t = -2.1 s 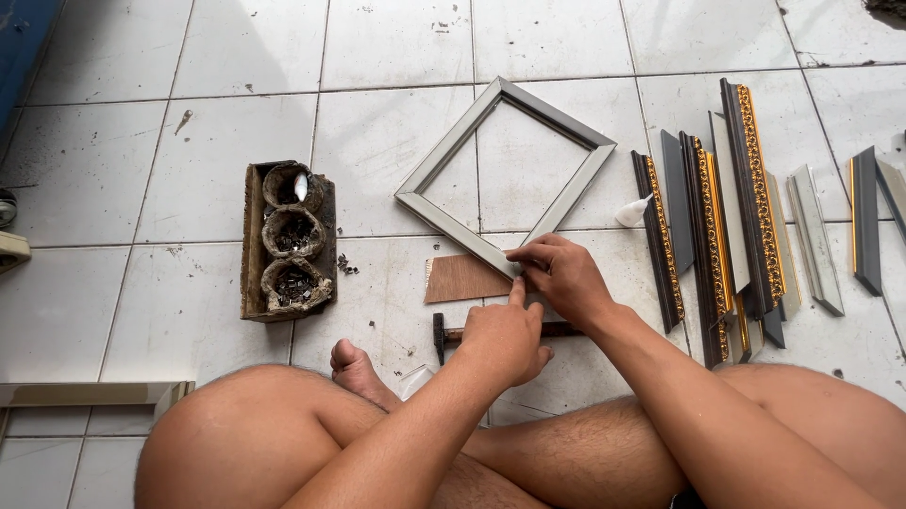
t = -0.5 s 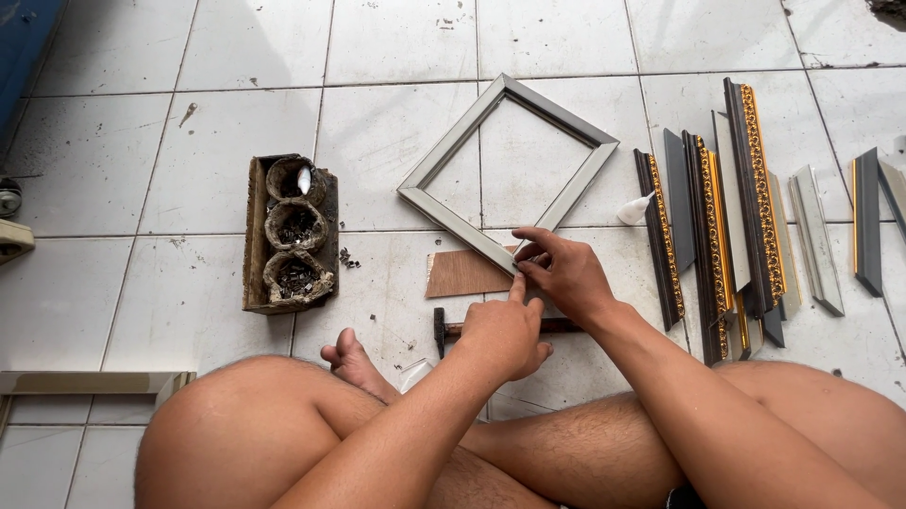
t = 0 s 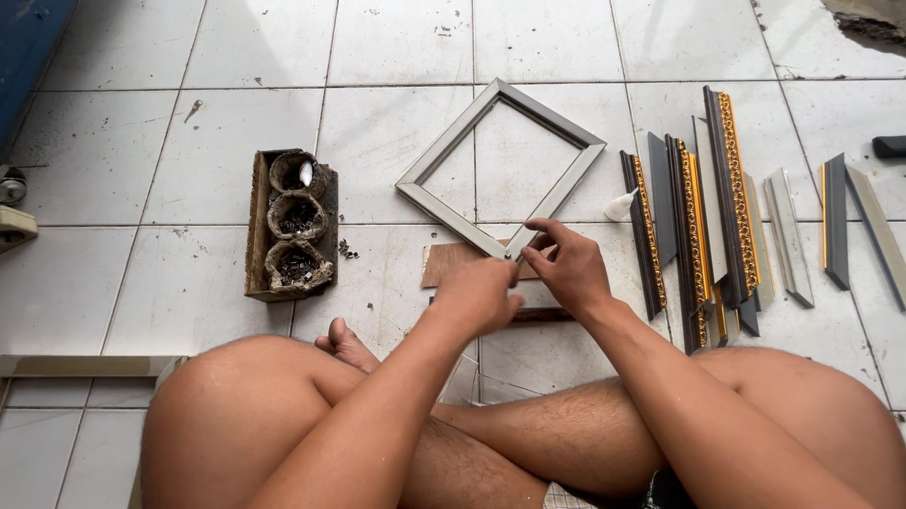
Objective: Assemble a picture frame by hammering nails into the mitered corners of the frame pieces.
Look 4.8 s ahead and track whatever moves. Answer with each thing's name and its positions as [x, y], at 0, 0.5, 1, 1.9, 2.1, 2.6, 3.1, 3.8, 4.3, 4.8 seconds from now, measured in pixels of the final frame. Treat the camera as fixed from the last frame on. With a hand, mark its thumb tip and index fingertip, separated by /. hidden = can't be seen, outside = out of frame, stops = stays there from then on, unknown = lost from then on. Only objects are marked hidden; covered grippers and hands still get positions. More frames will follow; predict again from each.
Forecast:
small wooden-handled hammer: [524, 314] [514, 313] [560, 262] [559, 273] [556, 272] [559, 264] [546, 283] [556, 265] [548, 282] [548, 280]
left hand: [517, 300]/[510, 289] [483, 254]/[473, 270] [473, 226]/[467, 231] [523, 330]/[508, 314] [528, 343]/[508, 322] stops
right hand: [526, 250]/[528, 225] [503, 315]/[504, 295] [535, 266]/[561, 286] [552, 270]/[549, 246] [549, 261]/[542, 227] [551, 254]/[550, 220] [535, 269]/[529, 249] [547, 254]/[545, 225] [536, 268]/[532, 252] [536, 271]/[532, 255]

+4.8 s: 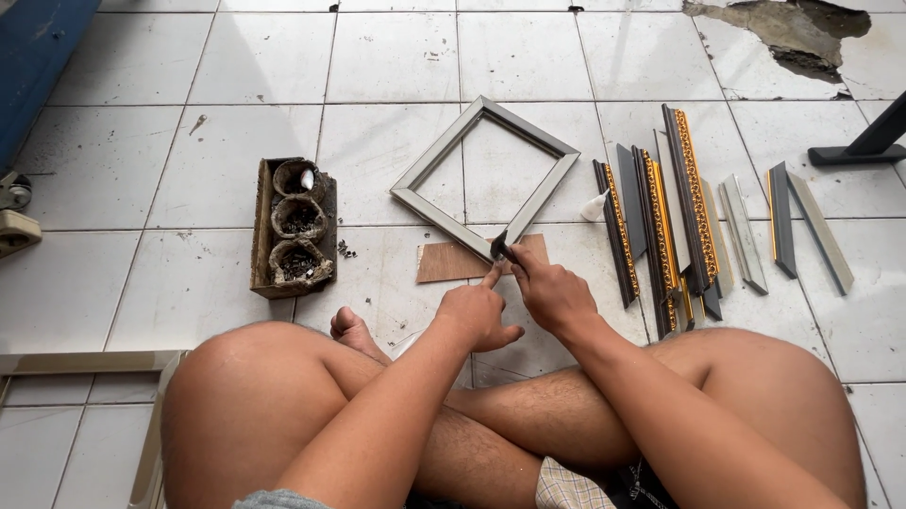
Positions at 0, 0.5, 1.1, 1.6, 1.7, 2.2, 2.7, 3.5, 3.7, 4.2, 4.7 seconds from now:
small wooden-handled hammer: [528, 270] [528, 260] [527, 269] [529, 257] [525, 266] [538, 262] [516, 304] [516, 317] stops
left hand: [518, 333]/[494, 318] [518, 329]/[495, 313] [516, 330]/[494, 316] [516, 328]/[493, 314] [516, 327]/[493, 313] [494, 275]/[486, 284] [461, 234]/[461, 243] [484, 252]/[463, 261] [480, 253]/[460, 261] [460, 223]/[450, 241] [406, 217]/[429, 233]
right hand: [518, 264]/[514, 251] [520, 251]/[512, 231] [514, 262]/[512, 252] [522, 246]/[519, 234] [511, 258]/[511, 250] [526, 269]/[537, 275] [486, 302]/[494, 292] [499, 266]/[484, 252] [501, 269]/[485, 237] [480, 261]/[468, 234] [566, 199]/[536, 206]

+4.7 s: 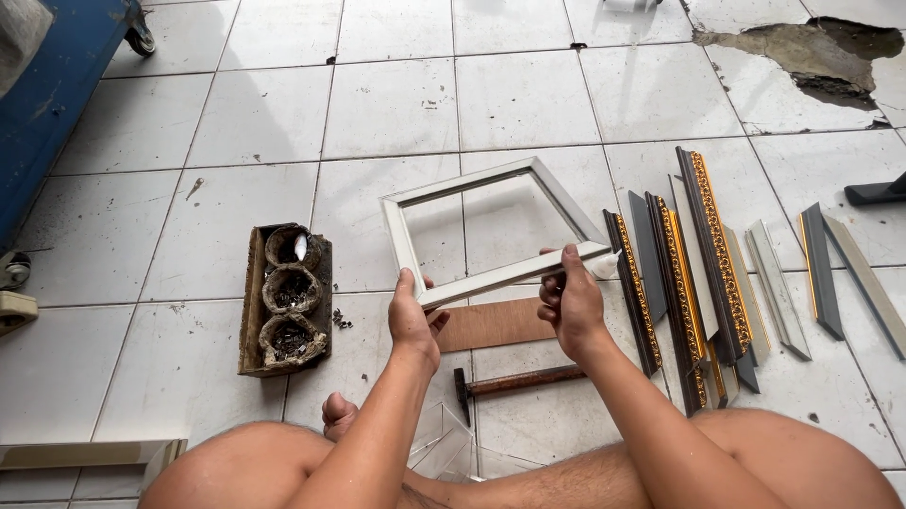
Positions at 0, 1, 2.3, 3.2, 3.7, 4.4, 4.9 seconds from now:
small silver-gray picture frame: [493, 229] [440, 236] [452, 235] [448, 238] [461, 231] stops
thin small metal nail: hidden hidden hidden hidden hidden [353, 336] [519, 298]
left hand: [405, 271]/[429, 285] [438, 271]/[450, 273] [434, 273]/[442, 278] [477, 306]/[472, 319] [458, 253]/[472, 295] [438, 239]/[473, 277] [475, 244]/[490, 288]
right hand: [572, 247]/[540, 252] [537, 267]/[545, 277] [508, 292]/[502, 307] [509, 299]/[510, 311] [445, 329]/[452, 341] [361, 333]/[372, 329] [515, 308]/[525, 291]

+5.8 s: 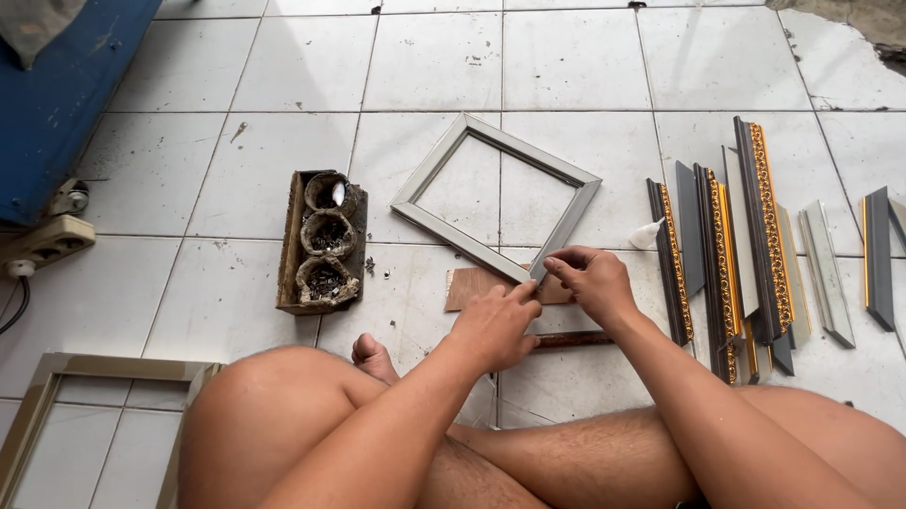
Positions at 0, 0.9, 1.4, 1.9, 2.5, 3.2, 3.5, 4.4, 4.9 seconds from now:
thin small metal nail: [545, 263] [530, 269] [529, 271] [529, 272] [530, 273] [536, 274] [534, 273] [530, 268] [531, 265]
right hand: [545, 262]/[550, 258] [538, 272]/[528, 261] [538, 275]/[532, 269] [534, 279]/[531, 271] [536, 278]/[531, 269] [543, 279]/[533, 264] [545, 276]/[534, 263] [536, 274]/[532, 269] [535, 261]/[528, 265]

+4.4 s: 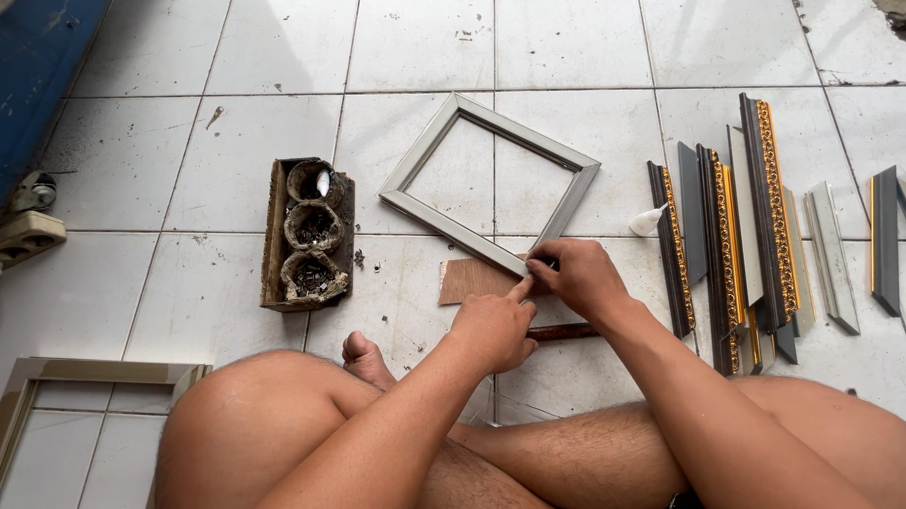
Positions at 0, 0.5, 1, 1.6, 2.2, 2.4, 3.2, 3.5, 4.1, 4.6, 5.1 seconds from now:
small wooden-handled hammer: [556, 332] [556, 332] [556, 332] [556, 332] [556, 332] [556, 332] [556, 332] [556, 332] [556, 332] [594, 302] [611, 318]
thin small metal nail: [527, 259] [527, 255] [533, 259] [539, 254] [529, 239] [532, 251] [527, 260] stops
left hand: [530, 345]/[523, 314] [530, 345]/[525, 314] [529, 345]/[524, 315] [528, 346]/[524, 316] [528, 343]/[521, 312] [529, 342]/[522, 311] [527, 342]/[520, 313] [529, 342]/[522, 314] [505, 286]/[498, 291] [498, 306]/[492, 302] [541, 344]/[539, 304]
right hand: [533, 264]/[529, 258] [532, 251]/[524, 256] [547, 256]/[537, 248] [549, 253]/[542, 246] [538, 236]/[536, 227] [537, 254]/[535, 246] [530, 265]/[526, 257] [530, 266]/[527, 256] [519, 312]/[513, 289] [578, 284]/[572, 249] [567, 281]/[559, 262]

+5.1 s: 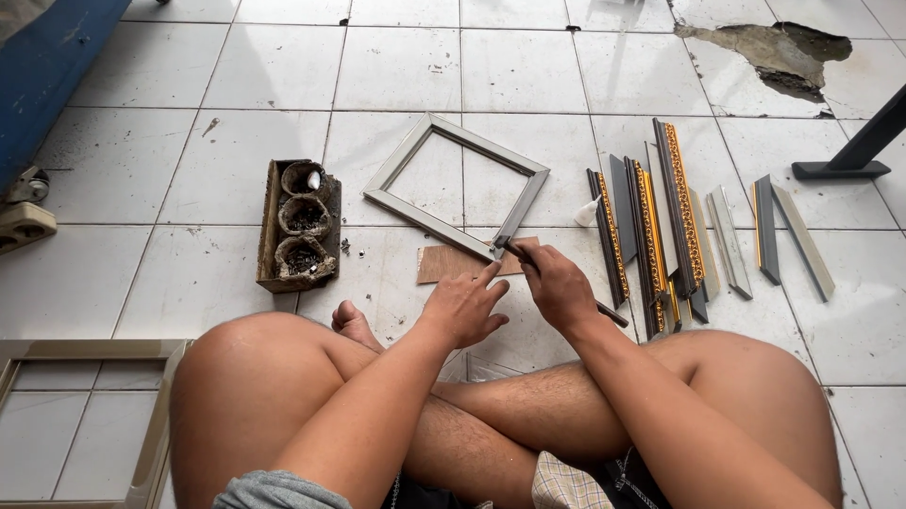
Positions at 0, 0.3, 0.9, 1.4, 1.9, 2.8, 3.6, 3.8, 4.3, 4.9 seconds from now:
small wooden-handled hammer: [559, 280] [552, 274] [543, 273] [541, 260] [537, 270] [540, 276] [528, 289] [488, 298] [514, 316] hidden
left hand: [506, 318]/[503, 287] [504, 313]/[499, 288] [505, 326]/[482, 307] [504, 329]/[482, 309] [505, 326]/[482, 307] [510, 324]/[483, 309] [464, 269]/[461, 271] [411, 257]/[413, 259] [481, 257]/[477, 241] [454, 205]/[452, 196]
right hand: [525, 262]/[519, 248] [519, 254]/[509, 234] [513, 258]/[496, 229] [521, 245]/[514, 208] [517, 252]/[501, 222] [515, 260]/[500, 230] [505, 289]/[498, 270] [493, 299]/[472, 284] [461, 298]/[460, 301] [357, 272]/[350, 264]

